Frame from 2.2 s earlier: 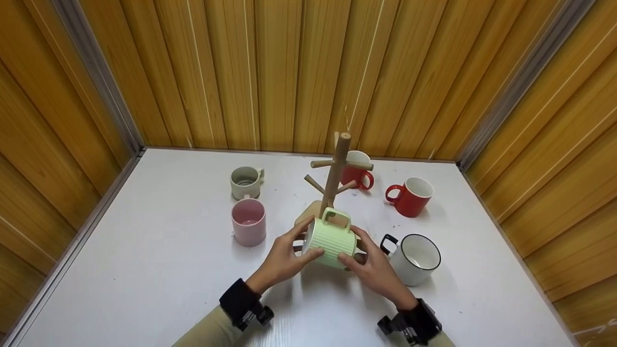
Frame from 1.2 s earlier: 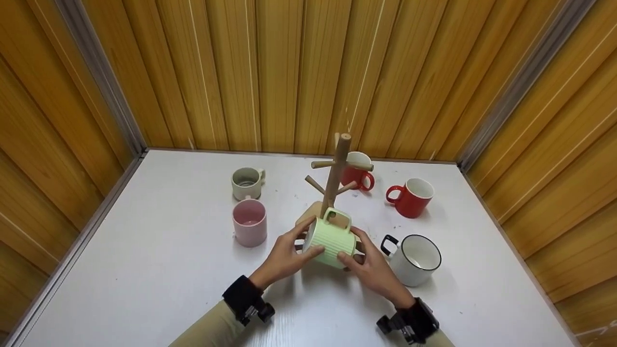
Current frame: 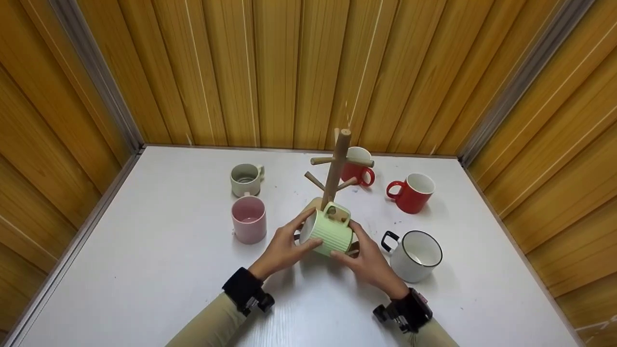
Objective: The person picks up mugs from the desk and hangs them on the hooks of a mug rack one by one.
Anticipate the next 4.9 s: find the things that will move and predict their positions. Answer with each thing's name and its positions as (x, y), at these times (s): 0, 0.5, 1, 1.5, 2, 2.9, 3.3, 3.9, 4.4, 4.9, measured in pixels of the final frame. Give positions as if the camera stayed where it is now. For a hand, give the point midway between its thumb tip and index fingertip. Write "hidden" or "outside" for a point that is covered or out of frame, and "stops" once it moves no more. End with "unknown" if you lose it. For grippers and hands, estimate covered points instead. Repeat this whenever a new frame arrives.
left hand: (323, 228) (323, 224) (323, 222) (323, 221) (324, 219) (324, 220) (323, 219) (324, 216) (329, 207) (335, 203)
right hand: (343, 238) (342, 236) (342, 235) (343, 233) (343, 231) (345, 230) (344, 230) (345, 230) (347, 229) (356, 218)

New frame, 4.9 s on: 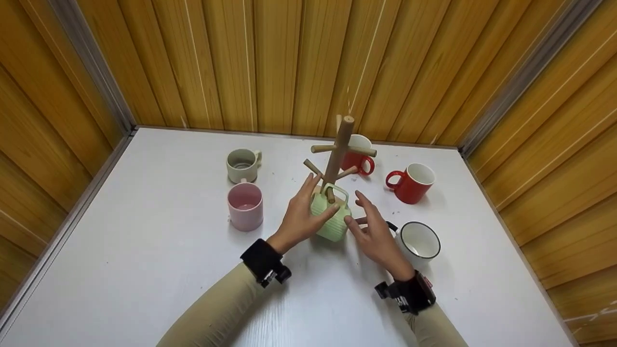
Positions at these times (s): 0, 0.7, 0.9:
right hand: (355, 208) (365, 192) (364, 189)

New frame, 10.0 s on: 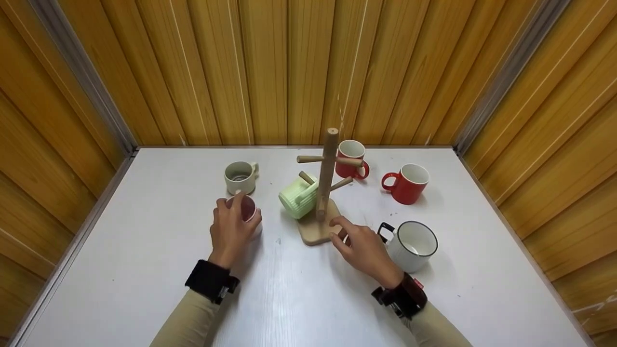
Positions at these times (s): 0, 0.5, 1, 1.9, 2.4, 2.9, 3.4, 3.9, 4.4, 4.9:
pink mug: (244, 214) (243, 215) (242, 215) (242, 216) (247, 215) (255, 220) (266, 223) (284, 231) (303, 240) (311, 246)
left hand: (256, 205) (255, 205) (249, 205) (247, 208) (250, 209) (256, 214) (265, 223) (280, 233) (301, 243) (311, 249)
right hand: (336, 234) (335, 235) (334, 237) (329, 239) (328, 239) (334, 234) (335, 228) (334, 228) (333, 222) (330, 224)

